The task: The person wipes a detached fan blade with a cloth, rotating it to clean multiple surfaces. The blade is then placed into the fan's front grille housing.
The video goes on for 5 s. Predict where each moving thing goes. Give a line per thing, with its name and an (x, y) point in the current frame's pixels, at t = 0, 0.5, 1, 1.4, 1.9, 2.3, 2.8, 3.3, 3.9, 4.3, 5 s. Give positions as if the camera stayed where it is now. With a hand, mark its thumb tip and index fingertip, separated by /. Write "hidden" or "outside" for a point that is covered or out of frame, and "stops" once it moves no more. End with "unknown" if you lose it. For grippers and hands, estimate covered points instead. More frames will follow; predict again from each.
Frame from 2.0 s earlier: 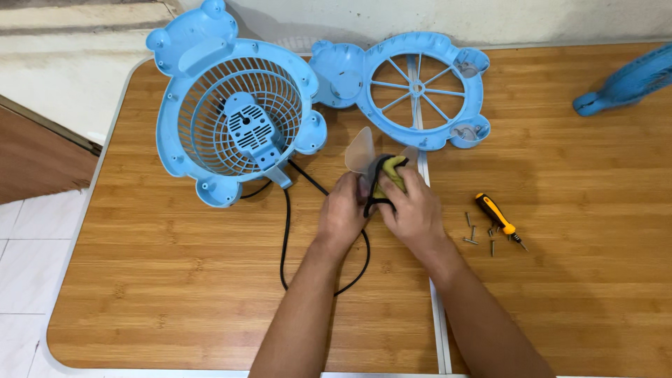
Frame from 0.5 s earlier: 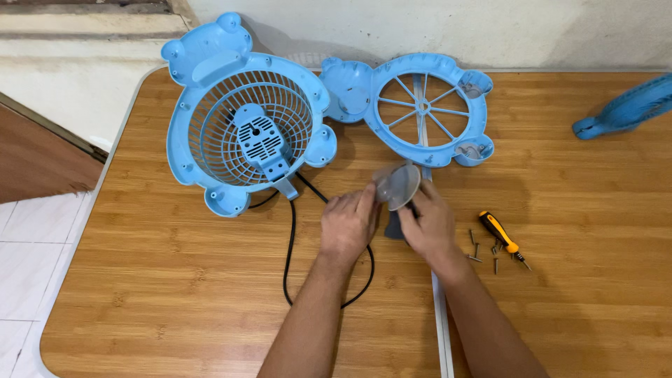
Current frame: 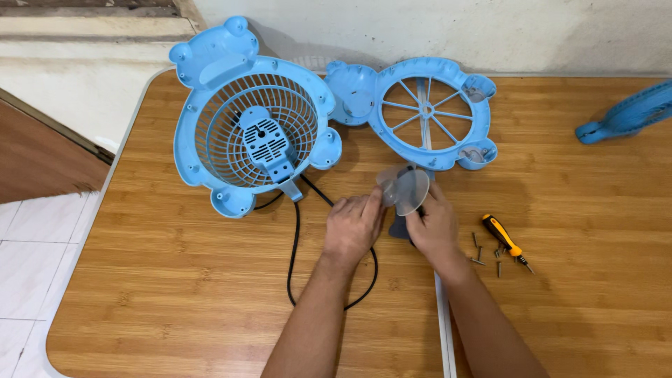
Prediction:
translucent three-blade fan propeller: (401, 191) (393, 193) (375, 188) (366, 180) (377, 172) (383, 177) (374, 175) (364, 174) (371, 183) (377, 187) (381, 190)
grey and yellow cloth: (401, 225) (397, 221) (382, 217) (406, 194) (387, 199) (389, 202) (385, 203) (407, 190) (389, 211) (402, 212) (405, 219)
left hand: (381, 203)/(377, 188) (380, 201)/(373, 186) (367, 197)/(359, 178) (379, 202)/(356, 177) (366, 205)/(362, 172) (368, 208)/(367, 173) (368, 204)/(360, 168) (350, 193)/(344, 169) (355, 186)/(360, 192) (358, 187)/(361, 191) (363, 189)/(361, 196)
right hand: (402, 200)/(404, 184) (402, 216)/(405, 196) (380, 235)/(384, 214) (406, 211)/(414, 177) (390, 214)/(377, 193) (388, 214)/(377, 192) (393, 213)/(373, 196) (416, 205)/(415, 174) (389, 203)/(389, 190) (404, 202)/(401, 200) (405, 208)/(399, 206)

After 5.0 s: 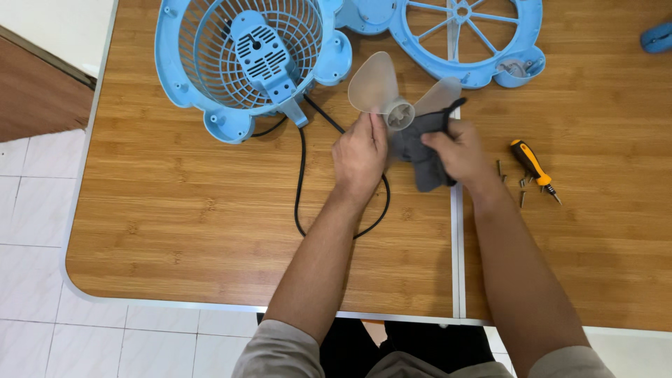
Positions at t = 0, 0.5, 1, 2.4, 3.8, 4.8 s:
translucent three-blade fan propeller: (398, 113) (384, 104) (388, 109) (390, 107) (380, 113) (390, 121)
grey and yellow cloth: (425, 147) (406, 117) (404, 136) (429, 129) (413, 116) (435, 102)
left hand: (377, 113)/(376, 122) (377, 114)/(376, 126) (370, 112)/(370, 124) (370, 109)/(370, 108) (388, 111)/(383, 113) (385, 111)/(383, 119)
right hand: (425, 135)/(419, 132) (402, 144)/(403, 116) (414, 153)/(403, 135) (423, 132)/(436, 118) (405, 143)/(407, 107) (429, 123)/(430, 98)

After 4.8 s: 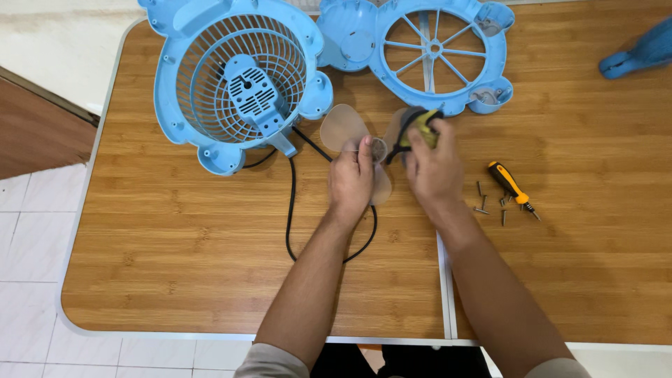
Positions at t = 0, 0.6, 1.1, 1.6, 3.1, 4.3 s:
translucent three-blade fan propeller: (375, 148) (376, 148) (370, 144) (359, 141) (377, 150) (390, 156)
left hand: (369, 139)/(369, 146) (368, 137)/(371, 146) (358, 134)/(371, 146) (345, 131)/(367, 153) (372, 140)/(374, 145) (386, 145)/(379, 148)
right hand: (412, 148)/(412, 126) (404, 159)/(404, 131) (405, 159)/(408, 130) (407, 157)/(406, 137) (404, 154)/(405, 129) (417, 140)/(429, 119)

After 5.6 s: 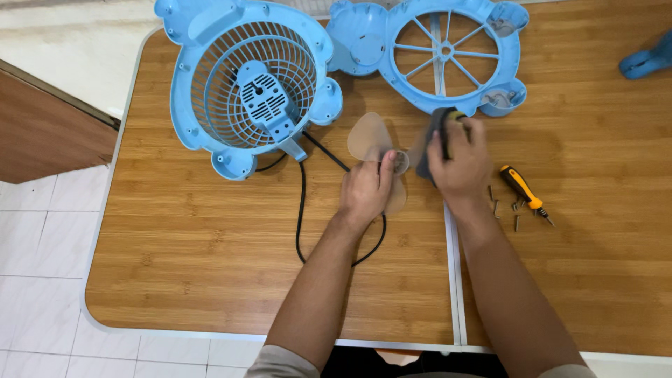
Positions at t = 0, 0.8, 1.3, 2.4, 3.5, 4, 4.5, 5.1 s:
translucent three-blade fan propeller: (397, 162) (399, 164) (401, 163) (391, 158) (396, 166) (386, 161) (385, 154) (377, 153)
grey and yellow cloth: (437, 136) (441, 142) (447, 137) (420, 147) (439, 142) (415, 150) (414, 156) (411, 157)
left hand: (393, 155)/(388, 159) (396, 157)/(389, 160) (399, 156)/(388, 159) (394, 155)/(383, 157) (395, 158)/(382, 164) (388, 156)/(380, 160) (375, 145)/(378, 152) (360, 145)/(384, 159)
right hand: (433, 141)/(446, 123) (431, 147)/(440, 128) (438, 138)/(450, 118) (408, 164)/(414, 139) (430, 148)/(435, 130) (405, 169)/(411, 146) (408, 169)/(416, 141) (405, 171)/(404, 153)

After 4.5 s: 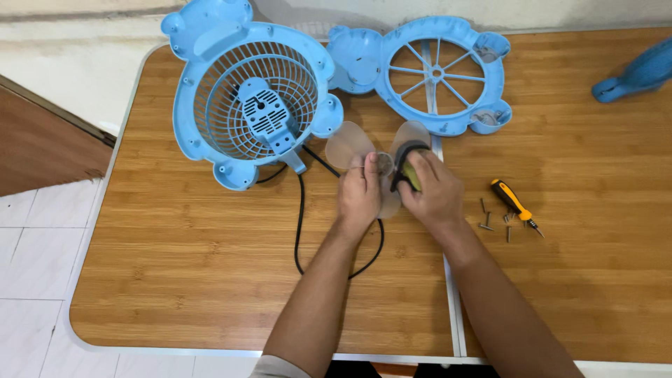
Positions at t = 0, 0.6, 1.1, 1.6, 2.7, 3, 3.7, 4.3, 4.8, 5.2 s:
translucent three-blade fan propeller: (382, 164) (374, 163) (370, 156) (383, 163) (382, 164) (388, 169) (393, 176) (397, 179) (396, 144) (381, 155)
grey and yellow cloth: (411, 166) (408, 167) (412, 153) (436, 150) (418, 144) (422, 149) (450, 145) (442, 152) (442, 153) (449, 148)
left hand: (373, 155)/(375, 162) (358, 155)/(381, 169) (355, 150)/(379, 166) (372, 154)/(386, 167) (373, 155)/(379, 164) (381, 158)/(381, 165) (393, 169)/(382, 175) (381, 159)/(382, 163) (396, 167)/(388, 143) (382, 164)/(387, 166)
right hand: (404, 178)/(412, 152) (401, 180)/(401, 163) (406, 171)/(408, 153) (426, 156)/(433, 139) (408, 163)/(413, 139) (414, 158)/(425, 134) (449, 142)/(460, 135) (429, 158)/(435, 141) (438, 145)/(441, 130) (457, 140)/(448, 127)

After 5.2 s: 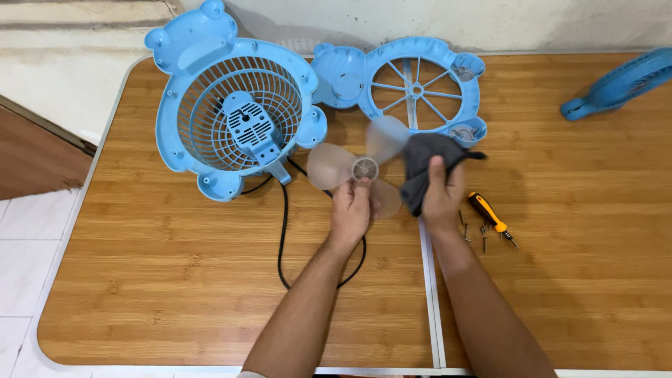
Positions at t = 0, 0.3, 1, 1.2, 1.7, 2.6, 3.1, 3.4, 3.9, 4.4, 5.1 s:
translucent three-blade fan propeller: (364, 170) (362, 180) (377, 184) (368, 183) (370, 187) (386, 192) (372, 186) (381, 190) (380, 189) (361, 178) (362, 177)
grey and yellow cloth: (428, 165) (413, 158) (409, 164) (395, 174) (395, 177) (423, 162) (401, 172) (415, 163) (407, 169) (385, 171) (400, 165)
left hand: (365, 179)/(371, 181) (367, 176)/(367, 178) (369, 174)/(373, 180) (369, 174)/(372, 178) (372, 178)/(374, 182) (383, 183)/(380, 187) (371, 179)/(370, 186) (378, 183)/(375, 186) (377, 182)/(374, 186) (350, 169)/(359, 178) (345, 161)/(352, 165)
right hand: (436, 157)/(428, 145) (402, 174)/(407, 157) (401, 174)/(407, 161) (385, 188)/(390, 171) (387, 193)/(388, 176) (416, 160)/(424, 153) (394, 181)/(397, 165) (404, 171)/(411, 157) (409, 166)/(412, 148) (386, 184)/(383, 162) (395, 181)/(390, 152)

